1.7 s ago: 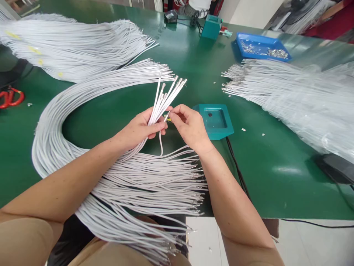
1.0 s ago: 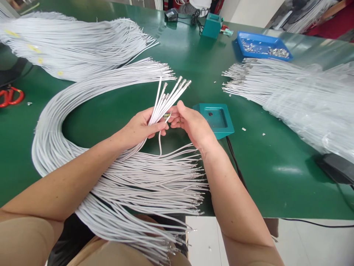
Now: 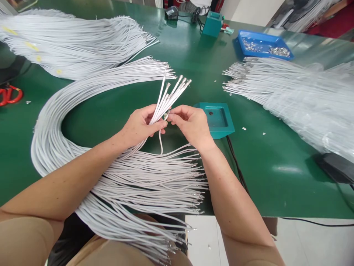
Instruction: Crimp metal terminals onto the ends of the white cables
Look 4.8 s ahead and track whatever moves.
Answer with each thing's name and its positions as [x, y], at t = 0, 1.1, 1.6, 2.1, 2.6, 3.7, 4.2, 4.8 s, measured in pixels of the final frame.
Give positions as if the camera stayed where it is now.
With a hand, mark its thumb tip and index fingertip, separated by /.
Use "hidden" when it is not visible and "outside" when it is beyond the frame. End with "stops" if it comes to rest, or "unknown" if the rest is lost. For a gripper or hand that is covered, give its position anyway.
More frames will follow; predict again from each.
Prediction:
single white cable: [160, 137] [159, 136] [161, 136] [161, 138] [158, 128] hidden hidden hidden
left hand: [170, 126]/[170, 114] [165, 122]/[164, 112] [166, 124]/[165, 114] [165, 124]/[164, 115] [165, 119]/[163, 112] [173, 127]/[161, 123] [171, 123]/[159, 121] [169, 125]/[164, 121]
right hand: [169, 115]/[168, 117] [181, 116]/[176, 117] [185, 115]/[177, 117] [190, 108]/[193, 99] [153, 146]/[151, 149] [169, 105]/[173, 112] [169, 109]/[174, 118] [173, 105]/[171, 118]

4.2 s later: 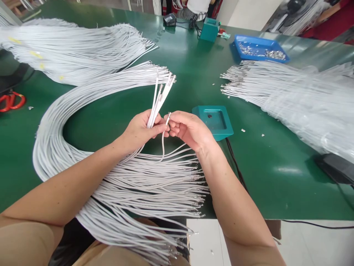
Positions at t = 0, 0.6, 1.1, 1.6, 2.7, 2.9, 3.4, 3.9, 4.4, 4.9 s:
single white cable: [163, 140] [164, 141] [162, 141] [161, 139] [161, 139] [161, 137] [157, 158] hidden hidden hidden
single white cable: hidden hidden hidden hidden hidden hidden hidden [170, 121] [163, 137] [163, 138]
left hand: [170, 127]/[159, 124] [168, 128]/[164, 125] [168, 125]/[170, 113] [165, 124]/[167, 112] [164, 126]/[164, 116] [164, 123]/[163, 113] [164, 116]/[165, 113] [169, 121]/[167, 123] [171, 126]/[162, 123] [172, 126]/[162, 125]
right hand: [169, 113]/[173, 122] [172, 109]/[170, 121] [169, 115]/[169, 120] [181, 116]/[177, 115] [192, 112]/[194, 102] [177, 116]/[175, 109] [155, 165]/[158, 165] [176, 104]/[183, 115] [169, 108]/[170, 116] [170, 110]/[169, 112]

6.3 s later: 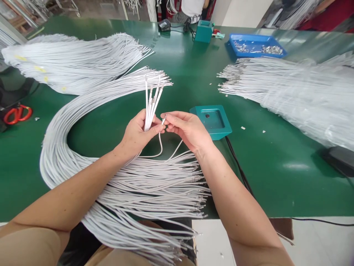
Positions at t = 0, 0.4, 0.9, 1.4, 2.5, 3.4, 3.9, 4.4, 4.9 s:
bunch of white cables: [149, 117] [155, 119] [153, 120] [152, 117] [149, 117] [157, 118] [152, 117] stops
left hand: [166, 126]/[157, 123] [167, 127]/[168, 116] [165, 126]/[166, 120] [163, 127]/[162, 117] [161, 124]/[160, 116] [169, 128]/[168, 125] [169, 130]/[159, 127] stops
right hand: [165, 113]/[163, 116] [169, 121]/[168, 124] [167, 119]/[165, 127] [180, 122]/[175, 119] [170, 122]/[168, 114] [166, 110]/[173, 120] [162, 110]/[169, 121] [164, 114]/[168, 117] [164, 114]/[166, 116]

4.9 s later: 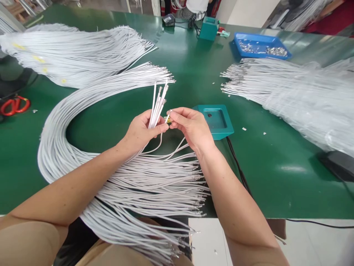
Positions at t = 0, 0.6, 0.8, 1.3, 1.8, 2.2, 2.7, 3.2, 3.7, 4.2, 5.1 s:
single white cable: [161, 137] [164, 141] [162, 138] [161, 137] [154, 137] [160, 139] [162, 139] [160, 138] [160, 129] hidden hidden
single white cable: hidden hidden hidden hidden hidden hidden hidden hidden hidden [171, 120] [163, 139]
left hand: [169, 128]/[160, 124] [171, 130]/[165, 127] [169, 127]/[162, 124] [169, 124]/[162, 116] [165, 120]/[167, 114] [165, 126]/[165, 113] [166, 128]/[165, 117] [163, 126]/[163, 116] [165, 123]/[162, 117] [169, 127]/[165, 125] [172, 128]/[158, 122]
right hand: [167, 111]/[169, 113] [171, 103]/[169, 119] [174, 103]/[167, 117] [166, 111]/[166, 113] [169, 115]/[166, 122] [182, 119]/[177, 120] [182, 117]/[178, 119] [191, 112]/[193, 103] [156, 152]/[156, 154] [175, 106]/[176, 117] [166, 113]/[166, 116]

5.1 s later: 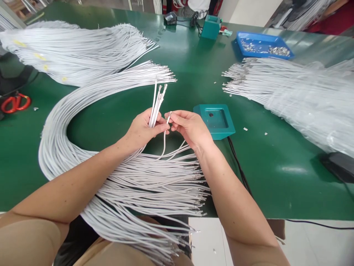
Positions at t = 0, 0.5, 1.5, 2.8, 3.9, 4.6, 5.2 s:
left hand: [174, 127]/[160, 121] [176, 132]/[166, 127] [168, 123]/[171, 114] [165, 125]/[164, 115] [171, 125]/[163, 125] [170, 125]/[161, 122] [169, 125]/[161, 121]
right hand: [168, 112]/[167, 116] [169, 106]/[172, 123] [171, 116]/[168, 123] [190, 114]/[193, 102] [168, 106]/[174, 119] [169, 110]/[172, 120] [175, 103]/[169, 115]

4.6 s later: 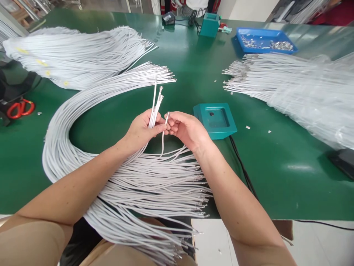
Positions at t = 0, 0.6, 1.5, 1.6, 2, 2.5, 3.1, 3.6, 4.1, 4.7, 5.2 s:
bunch of white cables: [153, 117] [153, 117] [157, 119] [156, 118] [154, 118] [154, 117] [155, 118] [150, 117] [137, 129] [142, 131] [146, 130]
single white cable: [163, 137] [163, 138] [162, 138] [162, 137] [161, 139] [161, 139] [161, 139] [158, 133] [154, 161] hidden hidden
single white cable: hidden hidden hidden hidden hidden hidden hidden hidden hidden [150, 124] [152, 133]
left hand: [169, 126]/[160, 123] [168, 126]/[161, 122] [168, 126]/[171, 113] [168, 125]/[170, 111] [166, 124]/[167, 114] [166, 126]/[165, 115] [165, 128]/[165, 117] [165, 124]/[164, 116] [154, 123]/[153, 116] [154, 132]/[154, 122] [160, 126]/[154, 123]
right hand: [168, 111]/[171, 120] [173, 104]/[168, 116] [172, 119]/[173, 123] [172, 113]/[170, 117] [172, 116]/[169, 117] [184, 118]/[178, 117] [193, 111]/[195, 102] [155, 146]/[153, 145] [153, 161]/[157, 157] [192, 145]/[186, 148] [153, 108]/[161, 111]

